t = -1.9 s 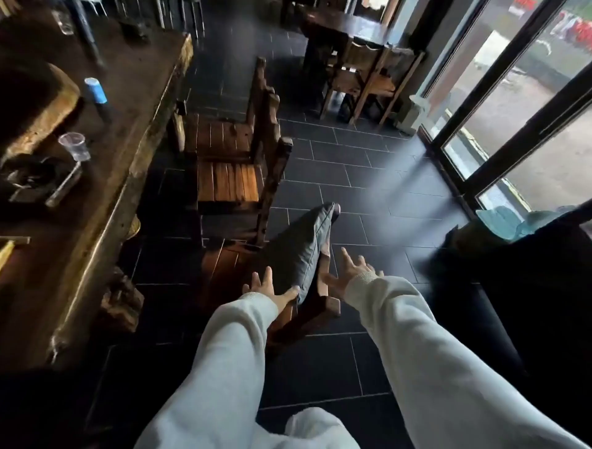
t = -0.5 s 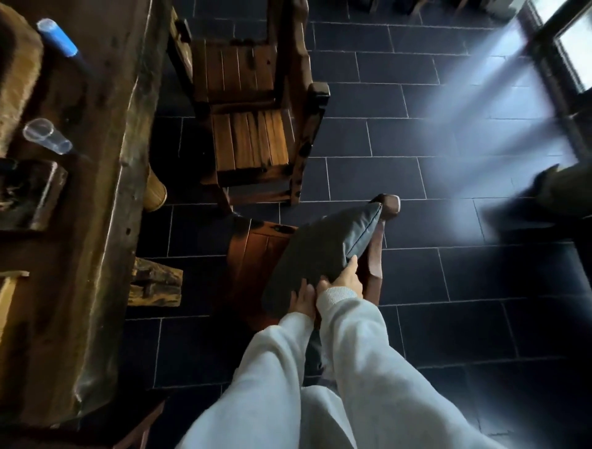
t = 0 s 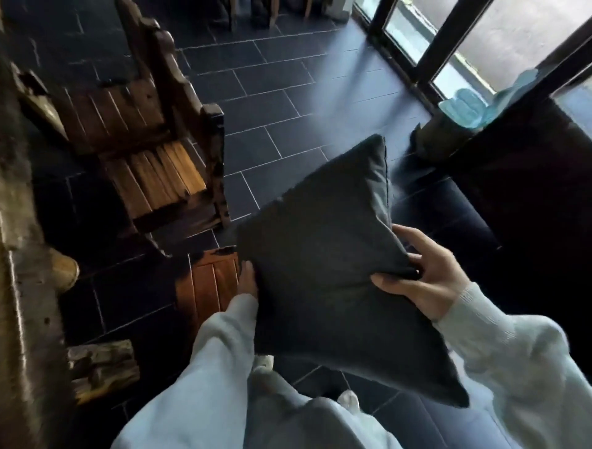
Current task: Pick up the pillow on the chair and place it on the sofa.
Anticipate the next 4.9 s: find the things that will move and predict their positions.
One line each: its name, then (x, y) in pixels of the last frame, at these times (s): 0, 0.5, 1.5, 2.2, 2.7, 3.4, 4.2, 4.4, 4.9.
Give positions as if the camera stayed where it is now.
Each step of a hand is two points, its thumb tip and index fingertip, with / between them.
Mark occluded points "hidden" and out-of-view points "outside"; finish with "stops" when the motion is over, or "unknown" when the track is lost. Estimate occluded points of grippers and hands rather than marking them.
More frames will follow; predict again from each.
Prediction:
large dark gray leather pillow: (333, 273) (573, 368) outside outside outside outside outside outside outside
left hand: (247, 260)/(241, 259) (448, 249)/(419, 250) outside outside outside outside outside outside outside
right hand: (370, 285)/(376, 230) outside outside outside outside outside outside outside outside

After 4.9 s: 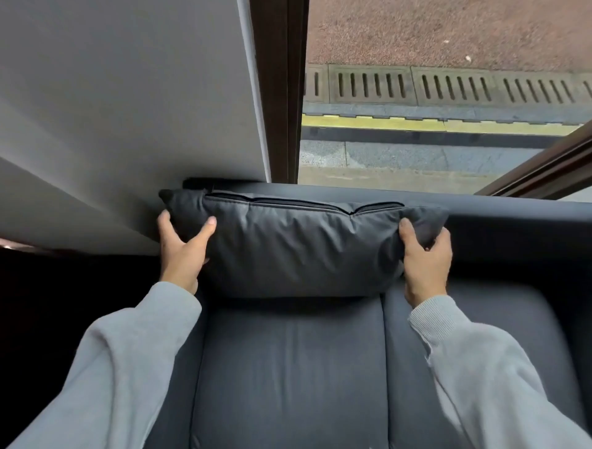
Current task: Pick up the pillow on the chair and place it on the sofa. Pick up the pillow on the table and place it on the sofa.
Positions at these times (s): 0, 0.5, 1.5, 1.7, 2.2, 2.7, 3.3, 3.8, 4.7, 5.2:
large dark gray leather pillow: (301, 245) (302, 259) hidden hidden hidden hidden hidden hidden hidden hidden
right hand: (402, 220)/(412, 222) (394, 228)/(426, 227) unknown

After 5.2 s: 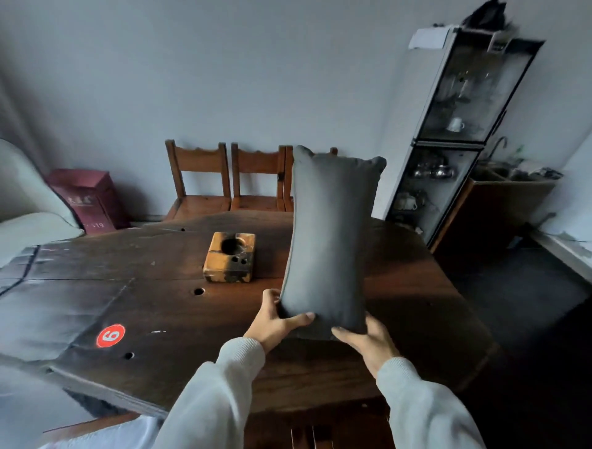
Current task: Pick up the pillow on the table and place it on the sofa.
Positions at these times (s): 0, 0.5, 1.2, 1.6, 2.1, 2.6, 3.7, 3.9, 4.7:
small gray oblong pillow: (329, 243) (170, 434) hidden hidden hidden hidden hidden hidden hidden
left hand: (313, 321)/(288, 298) outside unknown
right hand: (328, 337)/(336, 319) outside unknown

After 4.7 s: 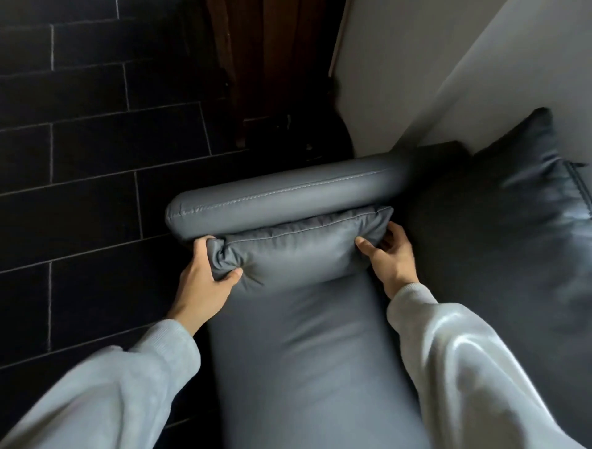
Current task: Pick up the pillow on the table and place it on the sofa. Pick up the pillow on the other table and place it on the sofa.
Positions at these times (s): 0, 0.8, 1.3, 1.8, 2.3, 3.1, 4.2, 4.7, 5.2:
small gray oblong pillow: (301, 251) (332, 231) stops
right hand: (357, 243)/(373, 225) outside unknown

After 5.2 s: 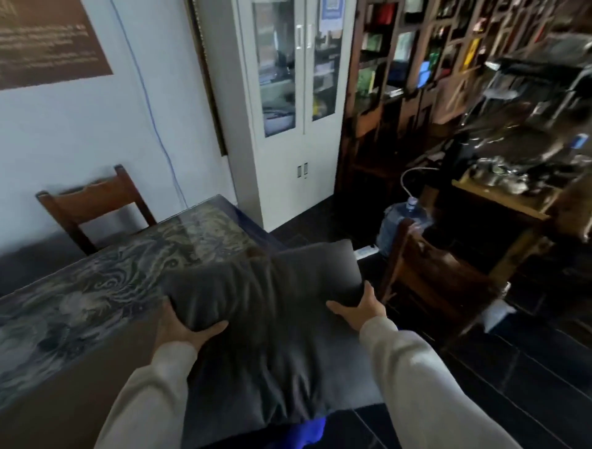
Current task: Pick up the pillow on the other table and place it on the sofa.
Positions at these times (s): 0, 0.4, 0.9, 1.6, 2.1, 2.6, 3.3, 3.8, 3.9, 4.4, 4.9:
large wrinkled gray leather pillow: (273, 338) outside hidden hidden hidden hidden hidden hidden hidden hidden hidden
left hand: (230, 324)/(168, 298) (547, 424)/(470, 312) unknown
right hand: (326, 302)/(367, 281) outside unknown

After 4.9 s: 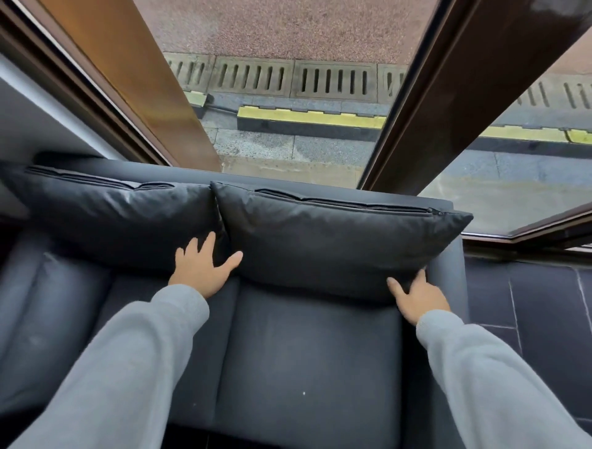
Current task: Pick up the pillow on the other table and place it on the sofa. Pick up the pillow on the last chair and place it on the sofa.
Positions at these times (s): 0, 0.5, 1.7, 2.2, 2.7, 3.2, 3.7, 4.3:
left hand: (238, 250)/(210, 231) outside unknown
right hand: (393, 277)/(415, 276) outside unknown

